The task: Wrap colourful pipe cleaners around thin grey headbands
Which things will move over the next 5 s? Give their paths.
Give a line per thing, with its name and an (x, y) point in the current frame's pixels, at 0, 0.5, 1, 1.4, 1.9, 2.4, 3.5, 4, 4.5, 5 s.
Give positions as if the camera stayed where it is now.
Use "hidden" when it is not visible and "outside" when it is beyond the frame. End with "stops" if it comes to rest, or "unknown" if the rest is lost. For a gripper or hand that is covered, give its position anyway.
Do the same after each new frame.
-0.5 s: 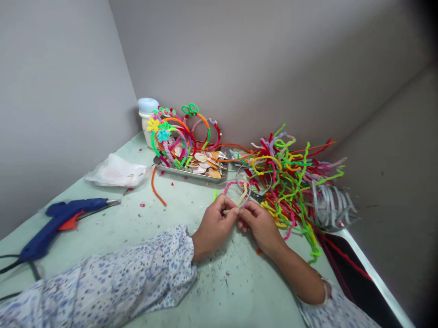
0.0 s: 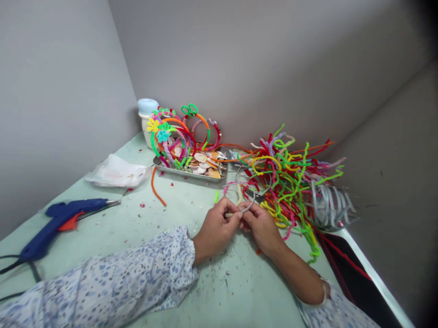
cream pipe cleaner: (240, 194) (237, 195) (237, 192) (239, 192) (240, 188) (248, 191) (253, 200) (255, 203) (253, 201) (253, 198)

